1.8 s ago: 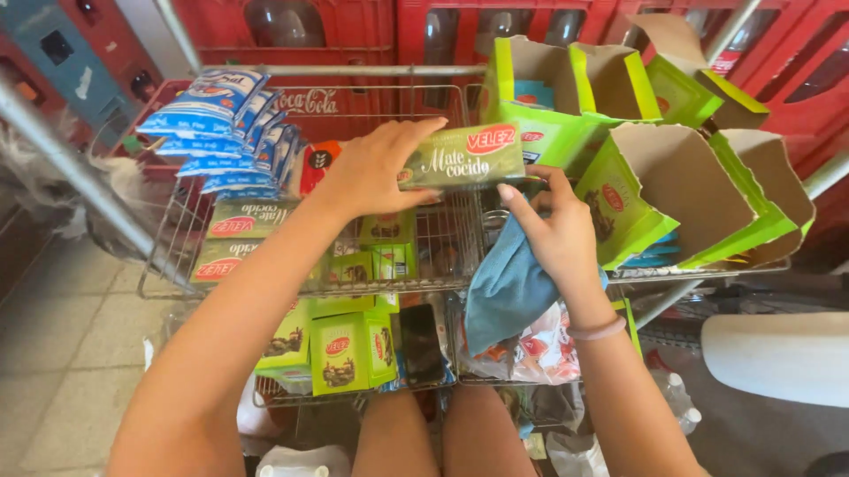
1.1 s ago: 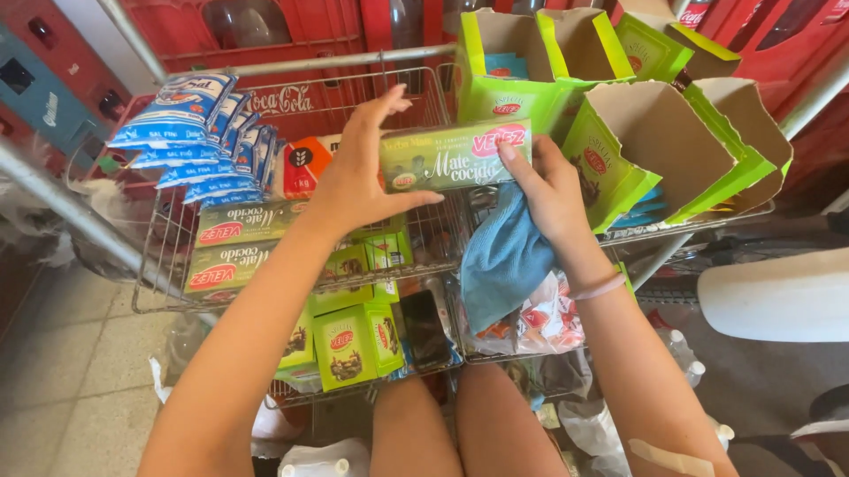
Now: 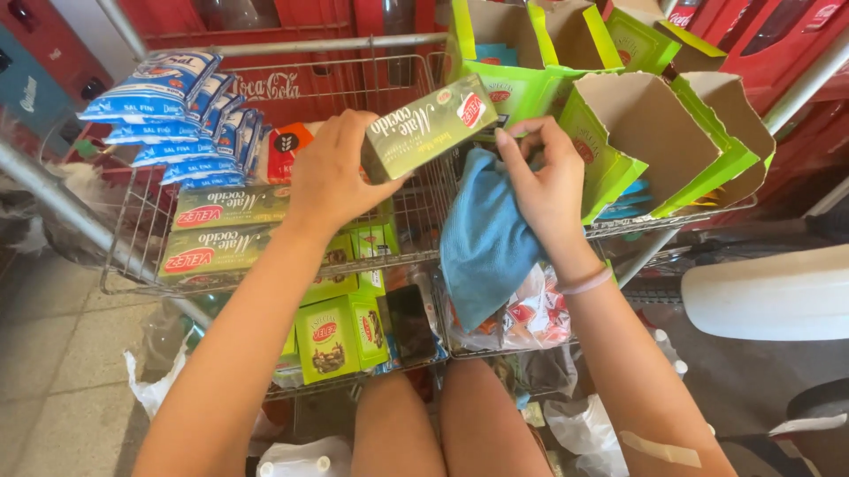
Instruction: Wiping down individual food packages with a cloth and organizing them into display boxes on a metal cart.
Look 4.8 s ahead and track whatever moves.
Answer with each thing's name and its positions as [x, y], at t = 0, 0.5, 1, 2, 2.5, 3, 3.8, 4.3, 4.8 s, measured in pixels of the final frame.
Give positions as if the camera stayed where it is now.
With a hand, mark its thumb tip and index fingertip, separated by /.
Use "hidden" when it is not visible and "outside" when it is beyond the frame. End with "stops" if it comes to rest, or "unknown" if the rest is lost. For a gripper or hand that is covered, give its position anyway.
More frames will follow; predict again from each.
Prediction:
olive-green Mate cocido tea box: [428, 129] [431, 130] [428, 127] [428, 132] [445, 144] [423, 152] [448, 154] [455, 148] [436, 159]
blue cleaning cloth: [484, 241] [478, 234] [473, 228] [619, 187] [408, 169] [441, 160] [498, 144] [437, 168] [463, 169]
left hand: [409, 167]/[379, 122] [412, 175]/[384, 125] [411, 173]/[377, 122] [407, 186]/[377, 119] [401, 201]/[385, 141] [403, 186]/[393, 146] [410, 198]/[405, 145] [414, 208]/[398, 145] [419, 211]/[403, 143]
right hand: [498, 133]/[509, 137] [471, 151]/[485, 173] [472, 143]/[487, 169] [645, 172]/[685, 208] [389, 164]/[397, 156] [438, 130]/[439, 115] [535, 126]/[534, 101] [419, 215]/[415, 149] [448, 159]/[446, 128]

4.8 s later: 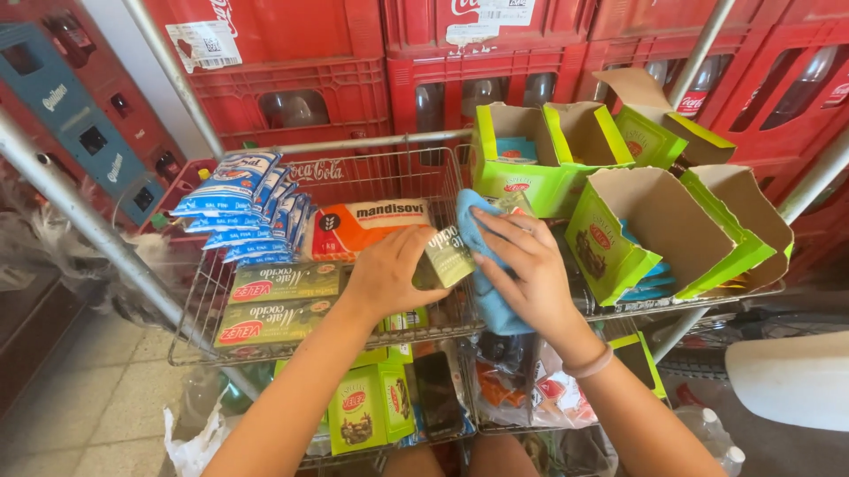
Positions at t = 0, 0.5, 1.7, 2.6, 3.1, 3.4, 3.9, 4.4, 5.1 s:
olive-green Mate cocido tea box: [464, 246] [467, 245] [469, 237] [470, 220] [476, 238] [473, 245] [468, 241] [470, 243] [474, 237]
blue cleaning cloth: [488, 265] [520, 250] [518, 251] [520, 267] [531, 260] [496, 275] [508, 254] [511, 258] [517, 256]
left hand: [448, 292]/[435, 234] [455, 288]/[434, 233] [458, 280]/[435, 228] [444, 262]/[421, 205] [443, 282]/[433, 218] [448, 276]/[438, 226] [448, 273]/[432, 229] stops
right hand: [475, 256]/[473, 230] [526, 221]/[526, 200] [532, 213]/[525, 194] [545, 208]/[525, 204] [562, 212]/[543, 203] [492, 274]/[488, 245] [513, 219]/[506, 202] [520, 244]/[513, 216] [527, 218]/[526, 206]

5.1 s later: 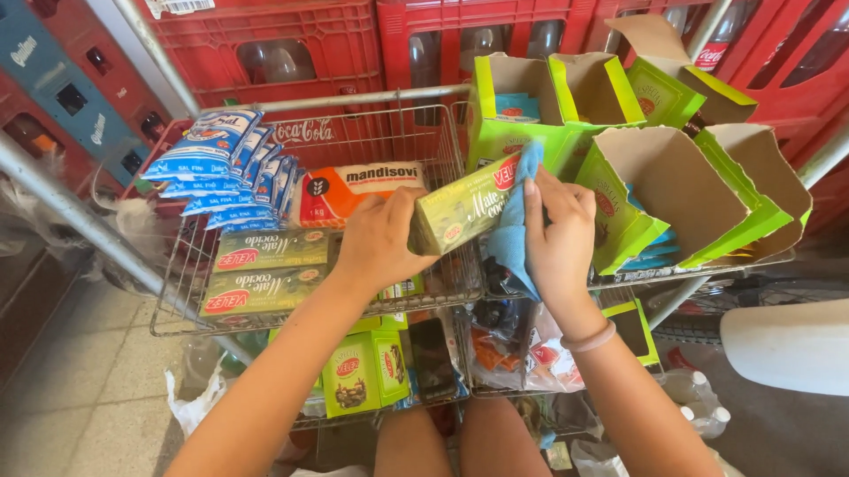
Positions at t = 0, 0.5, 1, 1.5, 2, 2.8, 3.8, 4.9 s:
blue cleaning cloth: [515, 225] [461, 255] [517, 227] [527, 236] [530, 222] [513, 230] stops
left hand: [437, 244]/[424, 199] [436, 252]/[424, 199] [433, 248]/[420, 199] [448, 242]/[451, 183] [446, 244]/[450, 201] [443, 241]/[418, 184] [435, 243]/[418, 188] [448, 248]/[407, 184]
right hand: [527, 184]/[527, 171] [450, 265]/[438, 244] [529, 180]/[525, 165] [547, 177]/[530, 177] [558, 188]/[556, 161] [519, 185]/[523, 171] [525, 190]/[525, 175] [544, 183]/[537, 179]

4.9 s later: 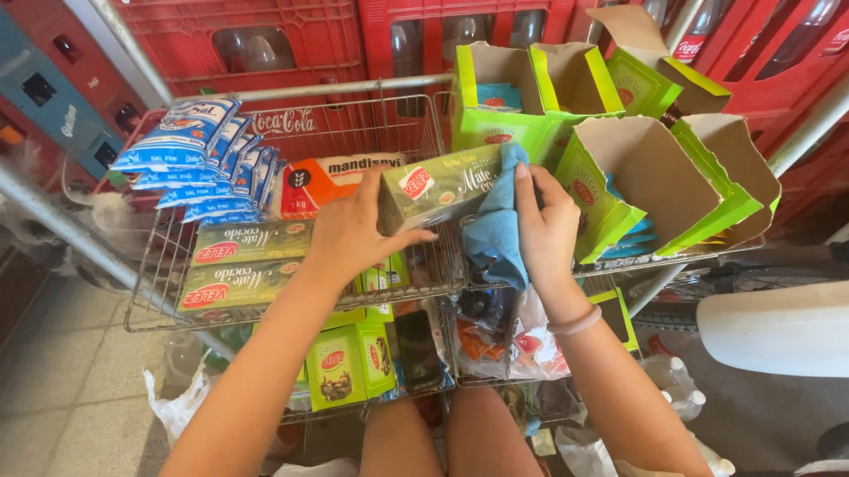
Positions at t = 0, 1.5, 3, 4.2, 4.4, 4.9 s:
olive-green Mate cocido tea box: [442, 187] [439, 201] [434, 192] [429, 206] [434, 215] [429, 222]
blue cleaning cloth: [496, 223] [470, 223] [492, 220] [484, 234] [484, 238] [473, 255]
left hand: [429, 239]/[387, 174] [432, 236]/[406, 181] [431, 231]/[395, 174] [422, 254]/[403, 182] [419, 257]/[411, 194] [420, 256]/[417, 195]
right hand: [523, 172]/[517, 168] [457, 201]/[455, 180] [509, 176]/[504, 165] [491, 202]/[487, 186] [486, 212]/[495, 174] [462, 238]/[462, 208]

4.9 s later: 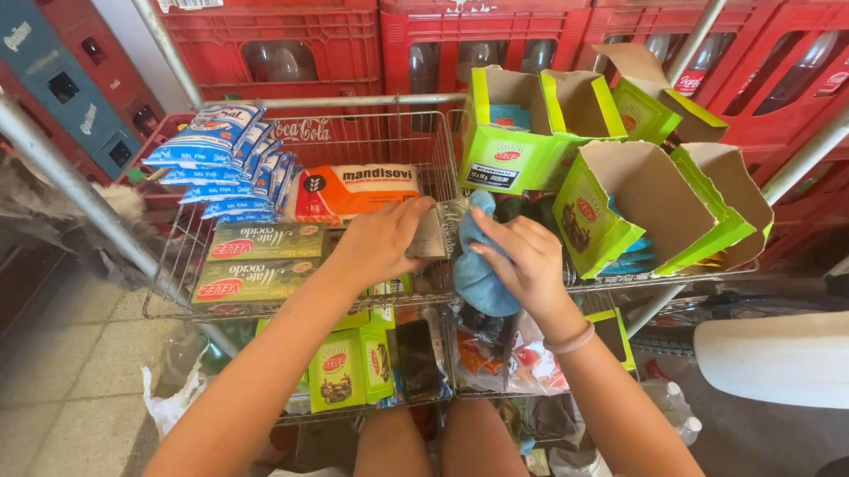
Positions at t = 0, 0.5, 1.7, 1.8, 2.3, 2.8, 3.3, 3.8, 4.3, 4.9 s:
olive-green Mate cocido tea box: [439, 229] [437, 233] [447, 215] [445, 213] [448, 221] [441, 210] [432, 193] [403, 187] [408, 212] [428, 209]
blue cleaning cloth: [482, 260] [480, 257] [490, 246] [492, 245] [478, 260] [487, 254] [493, 248] [480, 265] stops
left hand: [428, 261]/[429, 203] [419, 263]/[424, 212] [424, 243]/[430, 190] [419, 241]/[426, 188] [421, 245]/[439, 195] [422, 238]/[425, 184] [428, 235]/[404, 172] [403, 184]/[371, 158] [389, 175]/[407, 206] [426, 212]/[430, 176]
right hand: [472, 244]/[474, 215] [464, 227]/[465, 215] [492, 210]/[498, 194] [496, 213]/[502, 196] [466, 236]/[465, 220] [484, 231]/[489, 211] [503, 197]/[505, 182] [467, 245]/[462, 177] [445, 256]/[439, 202] [453, 241]/[451, 227]

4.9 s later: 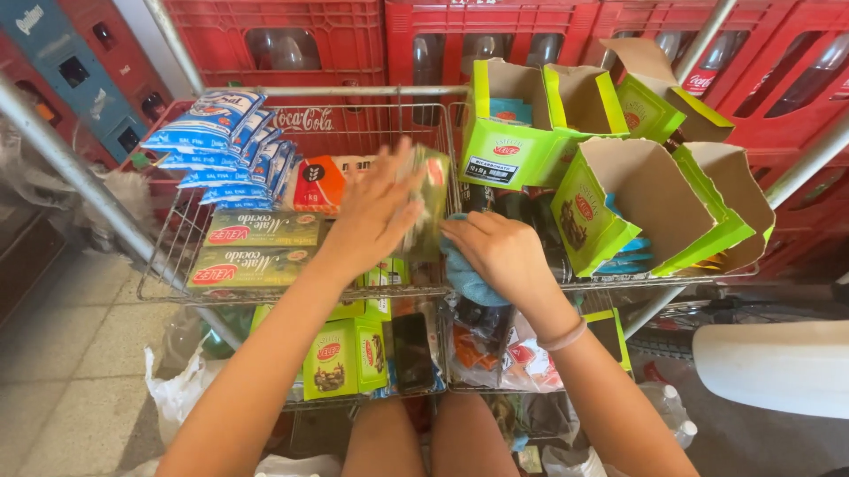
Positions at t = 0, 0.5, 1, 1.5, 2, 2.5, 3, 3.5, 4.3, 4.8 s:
olive-green Mate cocido tea box: [423, 201] [404, 214] [414, 187] [397, 211] [387, 225] [399, 218] [386, 222] [385, 224] [414, 225] [458, 229]
blue cleaning cloth: [471, 265] [473, 265] [480, 262] [469, 262] [411, 243] [455, 227] [419, 232] [418, 237] [446, 293] [547, 289]
left hand: [420, 204]/[426, 168] [359, 222]/[412, 212] [396, 207]/[425, 183] [408, 236]/[380, 189] [394, 249]/[382, 196] [387, 235]/[373, 201] [382, 232]/[367, 202] [377, 234]/[370, 205] [417, 248]/[393, 194] [437, 258]/[427, 205]
right hand: [447, 235]/[446, 221] [452, 225]/[449, 219] [462, 220]/[461, 211] [437, 280]/[450, 237] [394, 260]/[403, 226] [453, 194]/[453, 177] [407, 236]/[404, 206] [407, 249]/[404, 218] [407, 261]/[443, 208] [533, 256]/[536, 198]

